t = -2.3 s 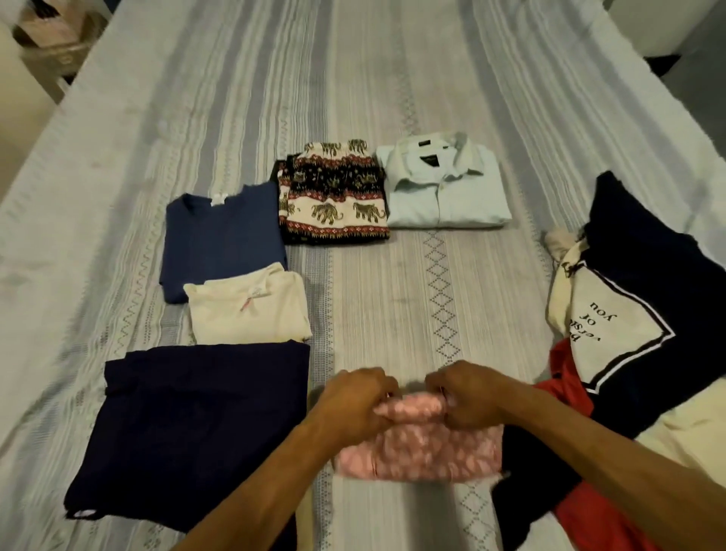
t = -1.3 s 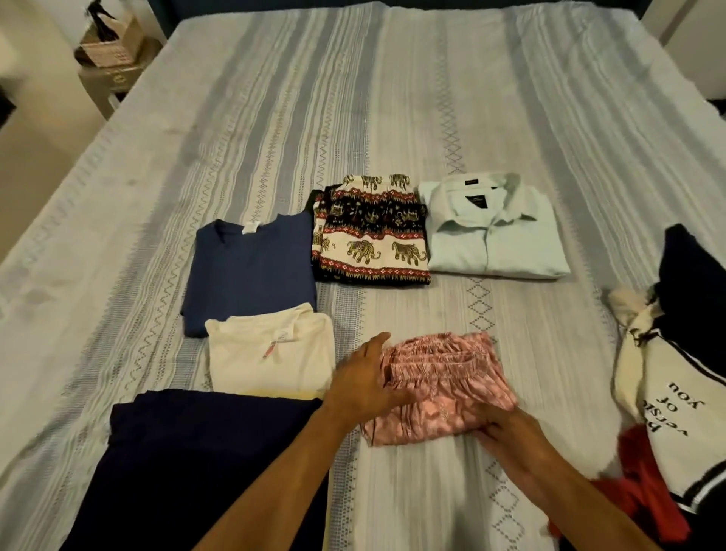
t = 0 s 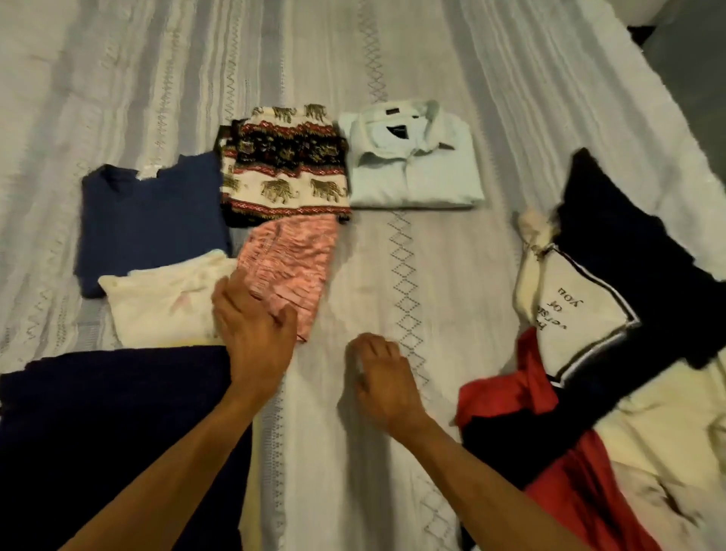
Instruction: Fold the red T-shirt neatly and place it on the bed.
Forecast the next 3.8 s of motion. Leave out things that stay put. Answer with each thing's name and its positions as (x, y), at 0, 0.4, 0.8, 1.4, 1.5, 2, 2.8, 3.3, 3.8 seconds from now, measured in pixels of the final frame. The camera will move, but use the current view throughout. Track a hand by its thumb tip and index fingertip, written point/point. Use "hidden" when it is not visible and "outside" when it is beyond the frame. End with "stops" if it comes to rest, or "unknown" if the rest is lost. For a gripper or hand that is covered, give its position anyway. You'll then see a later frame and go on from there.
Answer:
red T-shirt: (567, 483) (567, 483) (567, 438) (682, 407) outside outside outside hidden hidden
navy T-shirt with white print: (624, 295) (624, 295) (624, 295) (634, 266) (643, 255) (597, 315) stops
left hand: (285, 306)/(241, 277) (467, 460)/(438, 425) (590, 498)/(561, 471) outside/(700, 383) outside outside unknown
right hand: (363, 378)/(355, 345) (506, 492)/(490, 445) (664, 528)/(648, 501) outside outside outside outside unknown

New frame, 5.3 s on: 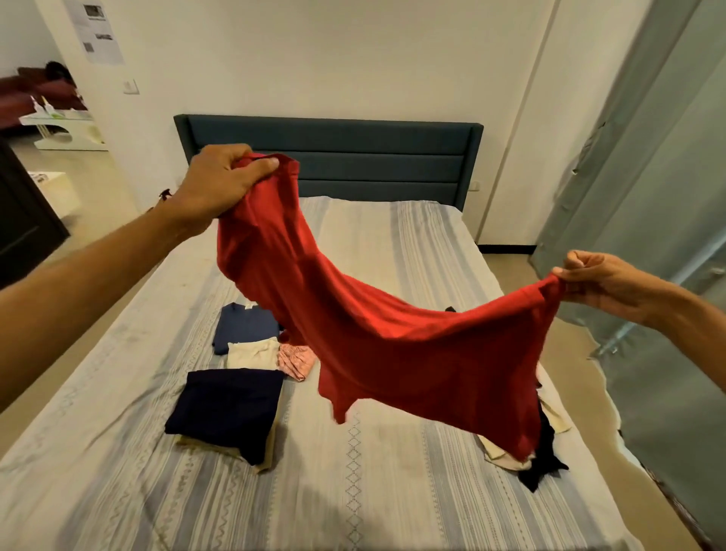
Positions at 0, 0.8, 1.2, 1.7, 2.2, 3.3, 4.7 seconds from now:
red T-shirt: (391, 341) (361, 285) (369, 200) (362, 211) (380, 251) (393, 297) (440, 264)
left hand: (281, 157)/(268, 175) (273, 208)/(279, 207) (318, 147)/(315, 154) (383, 102)/(378, 98) (399, 251)/(368, 228) (408, 205)/(404, 205) (379, 186)/(375, 196)
right hand: (557, 275)/(581, 269) (478, 248)/(477, 251) (475, 227)/(490, 231) (367, 165)/(370, 157) (363, 167)/(361, 176) (411, 218)/(397, 218) (520, 171)/(530, 182)

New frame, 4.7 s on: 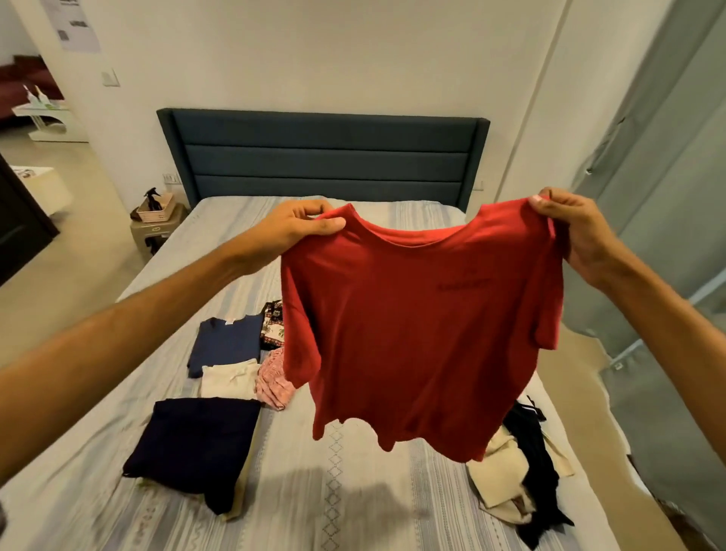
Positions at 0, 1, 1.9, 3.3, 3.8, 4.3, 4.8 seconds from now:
red T-shirt: (420, 324) (382, 265) (360, 524) (363, 470) (365, 447) (358, 459) (343, 461)
left hand: (342, 224)/(340, 234) (323, 206)/(319, 209) outside (310, 407)/(296, 409) (307, 373)/(299, 367) (286, 483)/(273, 483) (252, 506)/(248, 497)
right hand: (527, 204)/(540, 221) (456, 228)/(451, 232) outside (414, 400)/(419, 400) (424, 375)/(427, 369) (340, 417)/(331, 405) (304, 408)/(286, 409)

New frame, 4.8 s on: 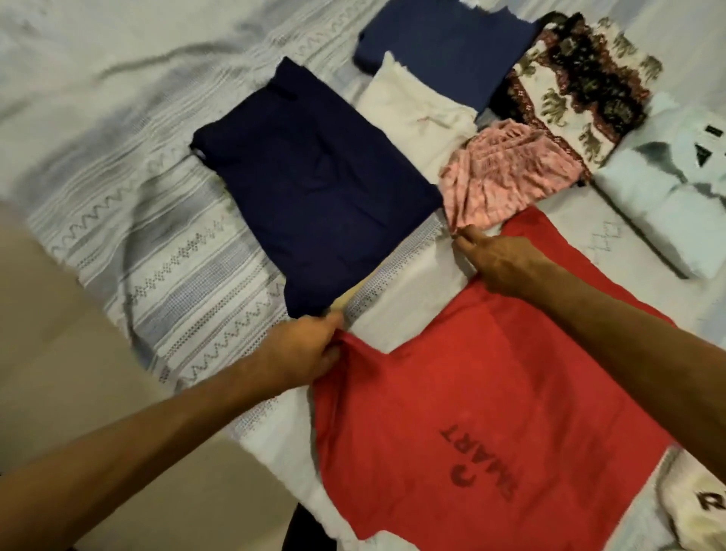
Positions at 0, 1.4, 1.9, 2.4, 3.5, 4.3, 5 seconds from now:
red T-shirt: (505, 409) (501, 403) (496, 395) (487, 404) (533, 475) (532, 466) (538, 483)
left hand: (341, 352)/(340, 330) (326, 447)/(297, 456) (332, 424)/(298, 412) (279, 399)/(277, 397) outside outside outside
right hand: (493, 269)/(462, 244) (297, 396)/(296, 375) (359, 361)/(362, 339) (348, 367)/(367, 349) outside/(565, 527) outside outside

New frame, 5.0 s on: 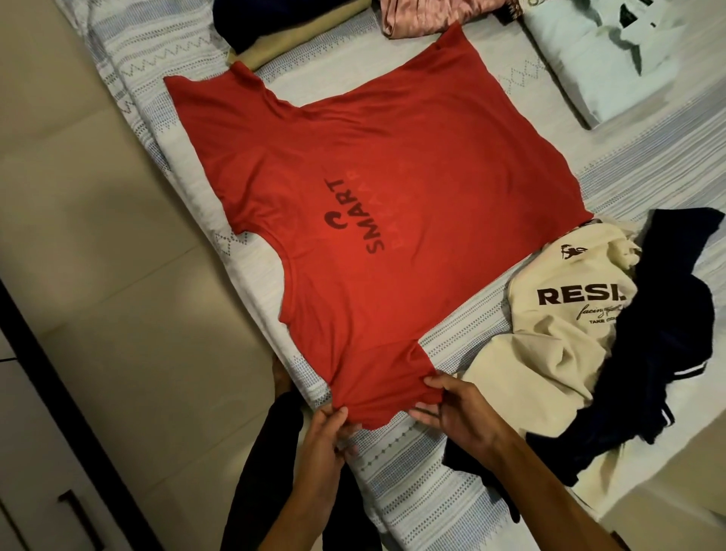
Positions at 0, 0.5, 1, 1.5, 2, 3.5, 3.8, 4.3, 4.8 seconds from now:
red T-shirt: (386, 204) (386, 202) (385, 200) (389, 199) (393, 203) (395, 199) (395, 199) (396, 207) (395, 184)
left hand: (350, 412)/(351, 408) (396, 441)/(388, 443) (355, 411)/(343, 431) (289, 316)/(268, 319) (294, 321)/(284, 323) (390, 323)/(385, 322) (435, 357)/(417, 331) (406, 336)/(413, 347) (382, 292)/(387, 289)
right hand: (422, 385)/(413, 377) (416, 407)/(422, 411) (420, 388)/(430, 387) (419, 401)/(445, 406) (437, 391)/(431, 377) (507, 310)/(506, 301) (539, 253)/(552, 252) (575, 204)/(581, 213) (594, 168)/(600, 159)

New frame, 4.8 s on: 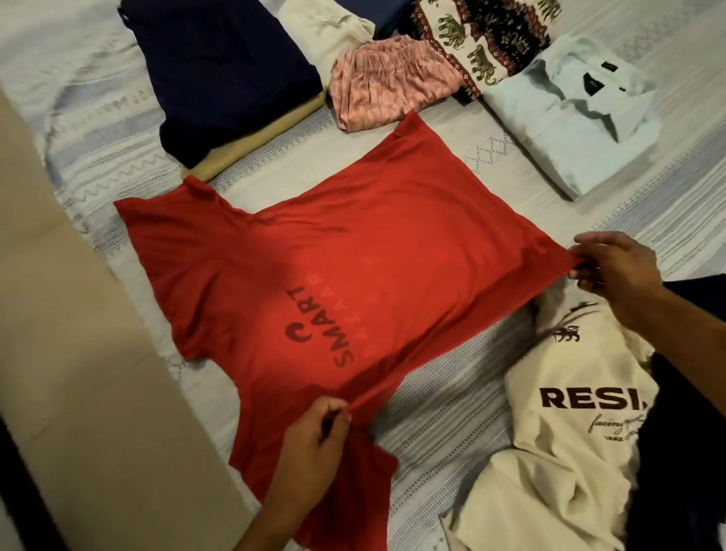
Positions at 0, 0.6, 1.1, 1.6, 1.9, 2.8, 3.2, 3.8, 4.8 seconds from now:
red T-shirt: (352, 295) (340, 281) (331, 278) (330, 284) (322, 286) (323, 278) (323, 278) (326, 284) (329, 277)
left hand: (347, 420)/(352, 419) (313, 354)/(311, 363) (310, 496)/(278, 434) (277, 480)/(276, 469) (303, 502)/(267, 453) (218, 423)/(228, 435) (230, 411)/(228, 385) (227, 430)/(223, 400) (228, 404)/(228, 400)
right hand: (579, 254)/(584, 243) (502, 220)/(511, 229) (418, 299)/(416, 300) (317, 413)/(331, 417) (300, 363)/(295, 372) (273, 352)/(285, 353) (283, 378)/(285, 377) (309, 371)/(318, 385) (339, 341)/(330, 333)

